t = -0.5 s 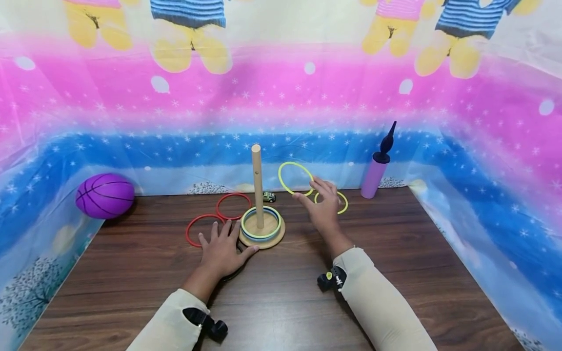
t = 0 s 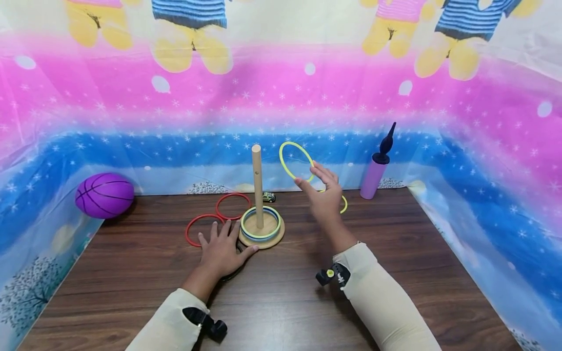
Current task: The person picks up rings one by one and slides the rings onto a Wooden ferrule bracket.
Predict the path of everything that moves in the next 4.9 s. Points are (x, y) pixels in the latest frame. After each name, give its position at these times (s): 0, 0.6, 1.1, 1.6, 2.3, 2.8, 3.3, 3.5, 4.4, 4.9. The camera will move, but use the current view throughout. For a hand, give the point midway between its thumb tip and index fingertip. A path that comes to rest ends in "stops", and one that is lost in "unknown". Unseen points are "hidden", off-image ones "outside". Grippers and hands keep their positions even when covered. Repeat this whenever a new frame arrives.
yellow plastic ring: (297, 162) (281, 150) (263, 164) (260, 184) (261, 204) (261, 214) (261, 218) stops
right hand: (296, 172) (284, 162) (268, 173) (265, 192) (266, 209) (266, 216) (267, 220) stops

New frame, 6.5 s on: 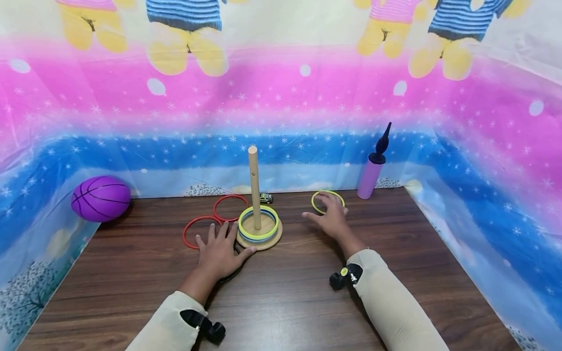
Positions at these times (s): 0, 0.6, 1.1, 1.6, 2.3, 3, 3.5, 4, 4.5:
yellow plastic ring: (328, 202) (328, 202) (328, 202) (328, 202) (327, 203) (320, 195) (316, 192) (306, 186) (301, 177)
right hand: (303, 203) (310, 202) (316, 202) (317, 202) (317, 204) (313, 198) (309, 194) (300, 189) (295, 181)

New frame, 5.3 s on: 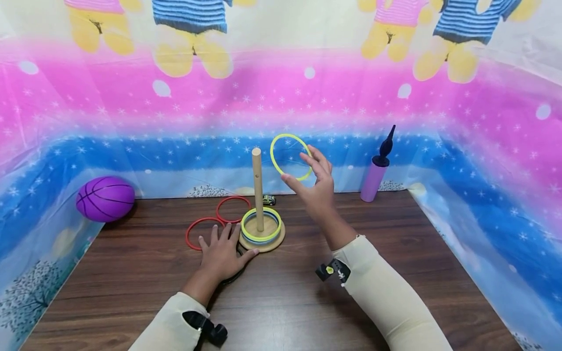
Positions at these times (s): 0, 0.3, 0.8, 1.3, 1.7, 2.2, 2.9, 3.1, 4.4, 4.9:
yellow plastic ring: (292, 157) (279, 156) (261, 173) (260, 194) (261, 206) (261, 214) (261, 220) stops
right hand: (285, 165) (273, 164) (260, 177) (259, 196) (259, 206) (258, 214) (259, 220) (259, 220) (268, 217) (272, 223)

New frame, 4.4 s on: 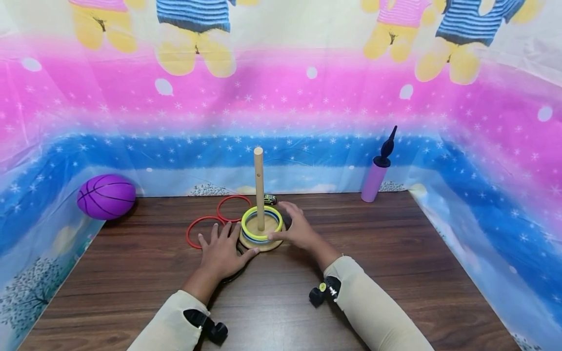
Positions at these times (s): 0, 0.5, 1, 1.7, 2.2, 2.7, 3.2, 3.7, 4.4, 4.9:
red plastic ring: (207, 232) (207, 232) (207, 232) (207, 232) (207, 232) (206, 232) (204, 232) (200, 227) (203, 218) (204, 199)
left hand: (245, 232) (236, 227) (212, 222) (203, 229) (204, 231) (204, 231) (202, 231) (198, 225) (202, 216) (202, 200)

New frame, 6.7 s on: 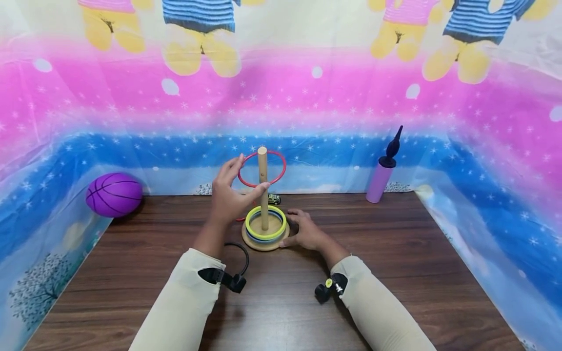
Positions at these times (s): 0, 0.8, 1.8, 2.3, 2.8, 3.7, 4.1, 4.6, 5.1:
red plastic ring: (263, 169) (265, 205) (266, 216) stops
left hand: (252, 170) (255, 204) (256, 214) (257, 217) (259, 218) (258, 217) (248, 211) (235, 206) (232, 207)

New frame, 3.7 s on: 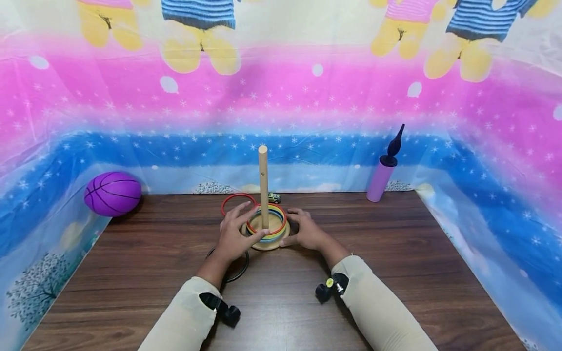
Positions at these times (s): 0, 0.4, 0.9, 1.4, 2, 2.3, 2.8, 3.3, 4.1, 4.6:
red plastic ring: (239, 207) (239, 207) (239, 207) (239, 207) (238, 207) (239, 207) (239, 207) (238, 206) (230, 201) (229, 184)
left hand: (258, 216) (248, 211) (235, 205) (232, 206) (233, 205) (233, 207) (234, 208) (236, 207) (228, 201) (226, 187)

